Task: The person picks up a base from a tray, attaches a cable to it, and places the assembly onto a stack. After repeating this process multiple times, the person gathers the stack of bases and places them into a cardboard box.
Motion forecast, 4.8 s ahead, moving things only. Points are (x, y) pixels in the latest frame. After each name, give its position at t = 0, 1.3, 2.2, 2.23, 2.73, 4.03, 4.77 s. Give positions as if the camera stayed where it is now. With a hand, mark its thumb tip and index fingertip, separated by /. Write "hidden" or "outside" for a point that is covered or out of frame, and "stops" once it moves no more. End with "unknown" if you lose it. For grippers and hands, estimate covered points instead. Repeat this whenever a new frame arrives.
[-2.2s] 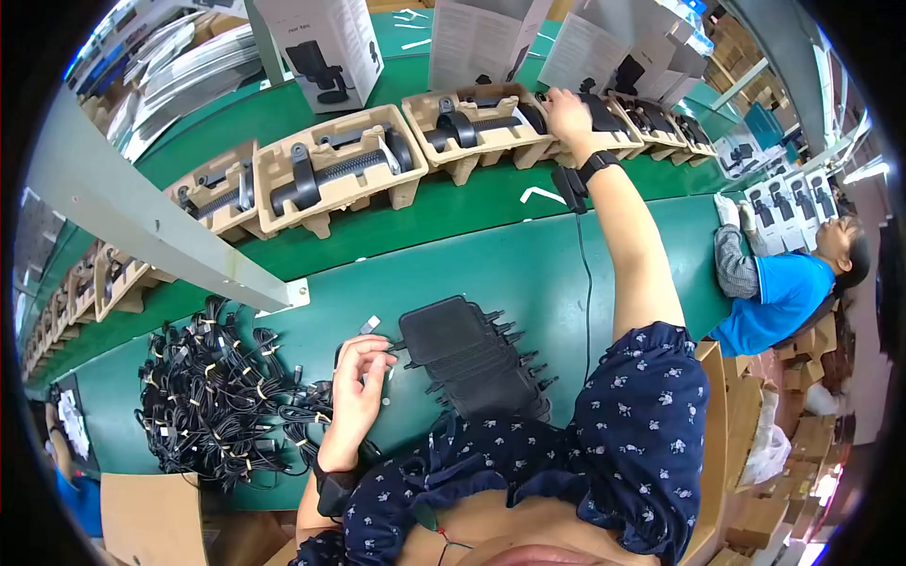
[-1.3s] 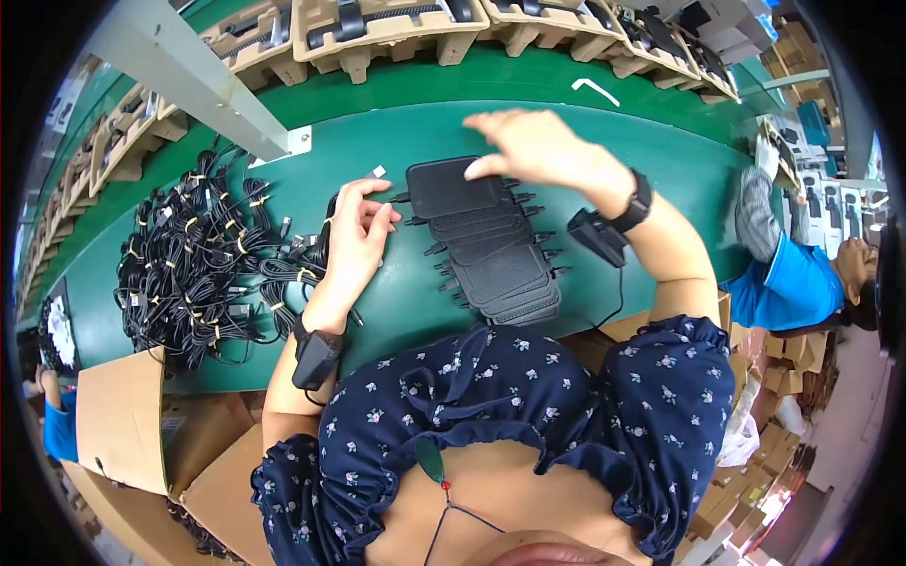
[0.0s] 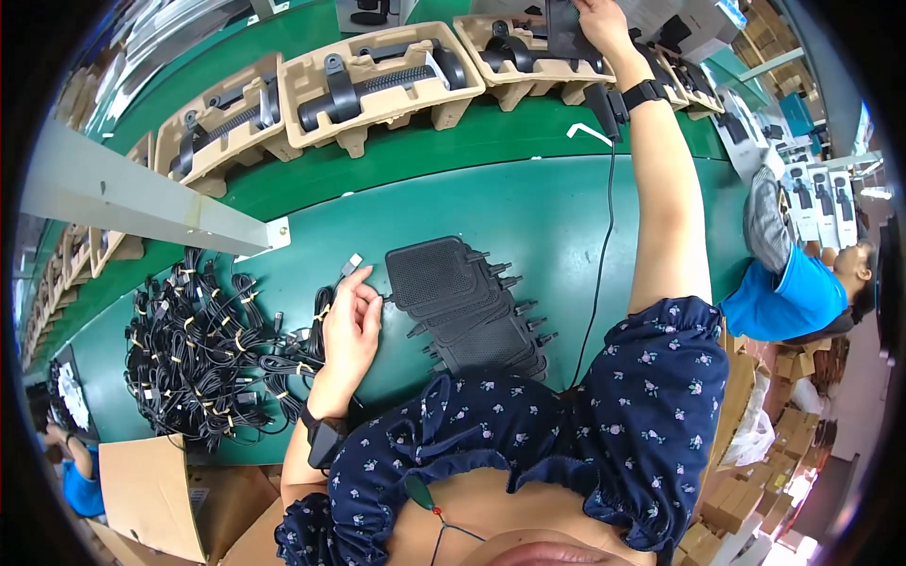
black rectangular base pad: (571, 28) (571, 63) stops
coiled black USB cable: (324, 304) (378, 263) (390, 312) (392, 308) (463, 215) (549, 51) (537, 64)
left hand: (379, 302)/(368, 271) (380, 292)/(292, 259) (382, 304)/(392, 310) (381, 306)/(390, 310) (378, 300)/(384, 285) (355, 312)/(359, 301) (356, 313)/(357, 303)
right hand: outside (386, 265)/(375, 255) (402, 330)/(339, 293) (407, 328)/(344, 291) (457, 232)/(440, 216) (552, 64)/(550, 63) (541, 66)/(542, 61)

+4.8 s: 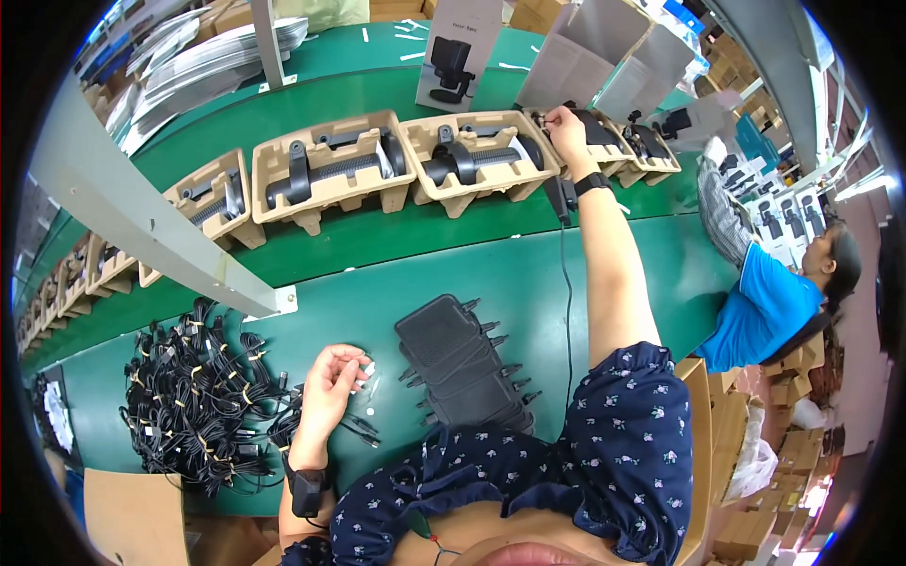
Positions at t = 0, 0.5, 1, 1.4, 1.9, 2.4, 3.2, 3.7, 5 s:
black rectangular base pad: (436, 330) (436, 330) (436, 330) (417, 334) (413, 280) (532, 139) (503, 161) stops
coiled black USB cable: hidden hidden hidden hidden hidden hidden (316, 416) (316, 399) (361, 307)
left hand: (358, 365)/(360, 355) (353, 370)/(355, 360) (349, 353)/(355, 347) (354, 352)/(358, 346) (354, 355)/(357, 348) (356, 360)/(357, 352) (287, 343)/(292, 326) (264, 337)/(263, 318) (344, 353)/(332, 320)
right hand: (548, 123)/(549, 118) (550, 127)/(553, 123) (523, 144)/(518, 127) (446, 359)/(413, 315) (431, 257)/(429, 239) (548, 114)/(553, 106) (395, 260)/(389, 251) (344, 388)/(327, 375) (393, 295)/(368, 277)

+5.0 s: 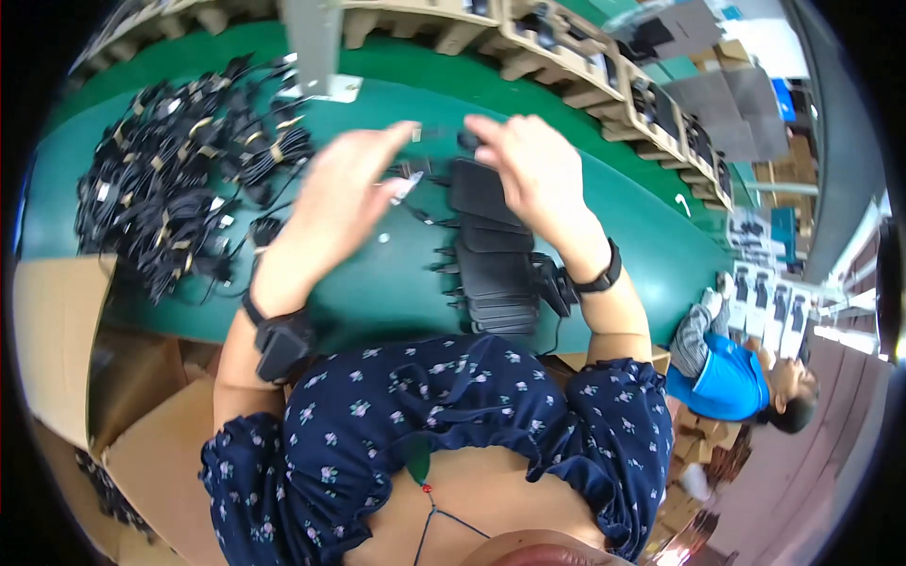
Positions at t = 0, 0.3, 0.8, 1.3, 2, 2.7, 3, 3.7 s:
black rectangular base pad: (483, 190) (483, 190) (483, 190) (483, 190) (483, 190) (468, 185) (473, 169) (661, 96)
coiled black USB cable: (471, 140) (644, 56) (656, 104) hidden hidden hidden hidden hidden
coiled black USB cable: hidden (305, 162) (291, 153) (284, 156) (289, 136) (436, 202) (423, 189) (406, 198)
left hand: (397, 181)/(406, 138) (308, 170)/(307, 128) (295, 159)/(299, 128) (287, 171)/(285, 129) (295, 147)/(288, 120) (439, 212)/(440, 191) (429, 199)/(424, 178) (416, 208)/(406, 188)
right hand: (488, 151)/(477, 117) (653, 79)/(660, 68) (663, 101)/(666, 99) (648, 98)/(656, 101) (657, 108)/(662, 101) (489, 198)/(500, 155) (482, 170)/(488, 155) (683, 72)/(682, 68)

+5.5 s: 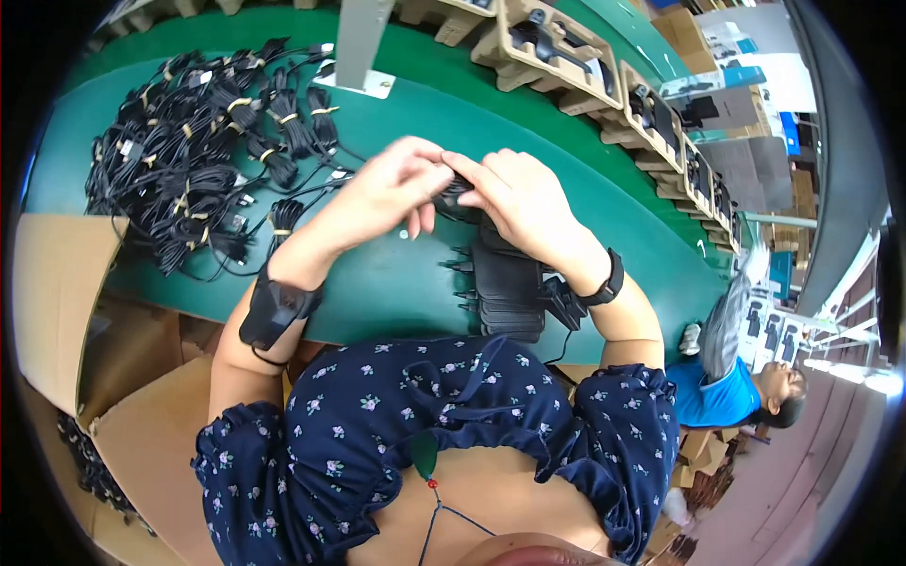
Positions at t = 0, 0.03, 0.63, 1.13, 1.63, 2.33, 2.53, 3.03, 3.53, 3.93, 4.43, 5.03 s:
black rectangular base pad: (523, 215) (523, 215) (523, 215) (523, 215) (523, 215) (523, 215) (496, 228) (510, 225) (672, 93) (619, 91) (684, 105) (684, 105)
coiled black USB cable: (453, 195) (458, 176) (662, 116) (648, 99) hidden hidden hidden hidden hidden hidden hidden hidden
coiled black USB cable: hidden hidden (324, 131) (365, 148) (368, 149) (361, 151) (366, 156) (392, 172) (406, 174) (407, 174) (442, 159) (520, 57)
left hand: (452, 176)/(456, 167) (437, 160)/(439, 146) (305, 125)/(332, 100) (357, 155)/(366, 121) (360, 158)/(364, 122) (355, 144)/(359, 120) (351, 146)/(363, 125) (377, 183)/(376, 146) (389, 181)/(395, 147) (401, 183)/(400, 155) (452, 167)/(458, 125) (469, 170)/(467, 175)
right hand: (469, 206)/(457, 160) (476, 194)/(466, 152) (680, 110)/(685, 112) (647, 94)/(660, 102) (641, 113)/(643, 114) (517, 207)/(528, 169) (495, 258)/(498, 188) (479, 256)/(479, 210) (678, 92)/(678, 90) (635, 98)/(653, 93) (460, 165)/(446, 116) (531, 69)/(502, 75)

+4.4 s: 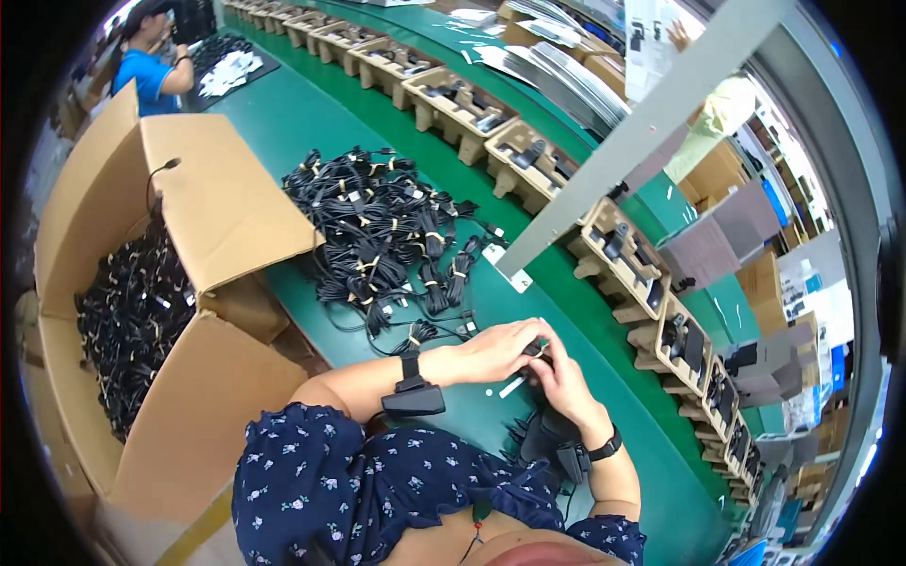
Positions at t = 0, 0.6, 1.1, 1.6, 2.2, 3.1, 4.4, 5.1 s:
black rectangular base pad: (568, 405) (568, 405) (568, 405) (568, 405) (568, 405) (568, 405) (550, 355) (594, 321)
coiled black USB cable: (532, 351) (609, 301) (544, 350) (691, 323) (685, 322) hidden hidden hidden
left hand: (536, 360)/(553, 333) (547, 367)/(543, 370) (529, 357)/(537, 352) (513, 346)/(519, 336) (508, 349)/(516, 340) (510, 345)/(519, 338) (451, 255)/(446, 228) (459, 271)/(465, 247)
right hand: (542, 361)/(548, 323) (613, 312)/(594, 310) (552, 363)/(568, 335) (695, 321)/(703, 327) (687, 321)/(701, 322) (684, 325)/(695, 324) (554, 351)/(579, 338) (603, 320)/(614, 313)

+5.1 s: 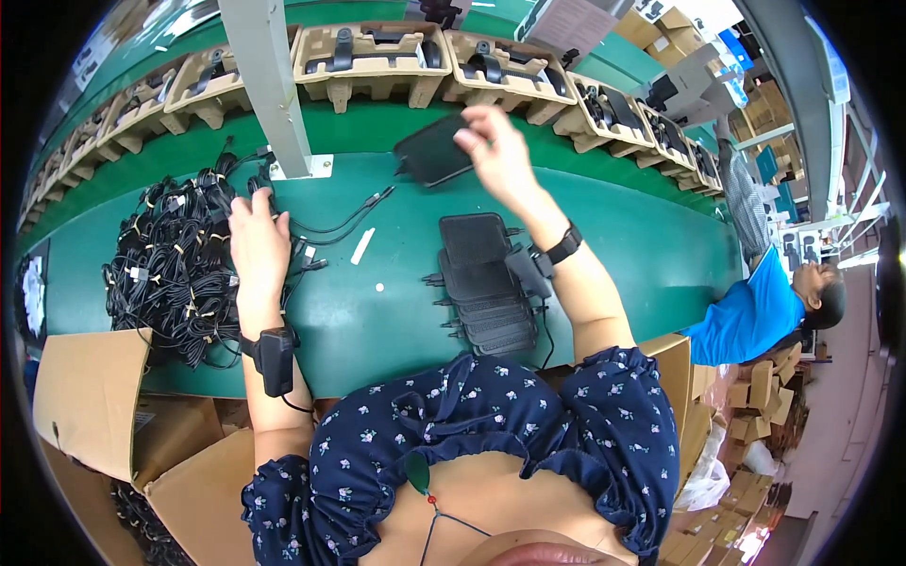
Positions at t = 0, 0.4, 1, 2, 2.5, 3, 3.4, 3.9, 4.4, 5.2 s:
black rectangular base pad: (433, 150) (561, 57) (545, 51) (528, 71) (528, 71) (528, 71) (528, 71) hidden hidden hidden
coiled black USB cable: (262, 195) (362, 230) (361, 236) (364, 209) (355, 159) (364, 192) (359, 235) (543, 50) (538, 64) hidden
coiled black USB cable: hidden (278, 208) (278, 208) (278, 208) (278, 208) (278, 208) (278, 208) (286, 215) (296, 211) (298, 206)
left hand: (282, 215)/(267, 191) (374, 245)/(380, 223) (372, 262)/(358, 210) (383, 221)/(348, 181) (372, 208)/(368, 175) (382, 232)/(385, 211) (384, 235)/(385, 236) (271, 227)/(282, 181) (298, 228)/(291, 199) (300, 220)/(295, 191)
right hand: (461, 136)/(468, 121) (585, 41)/(580, 28) (556, 30)/(546, 23) (378, 203)/(353, 167) (381, 145)/(385, 139) (368, 273)/(325, 247) (394, 259)/(353, 212) (552, 49)/(556, 49) (530, 50)/(548, 53) (532, 67)/(532, 62)

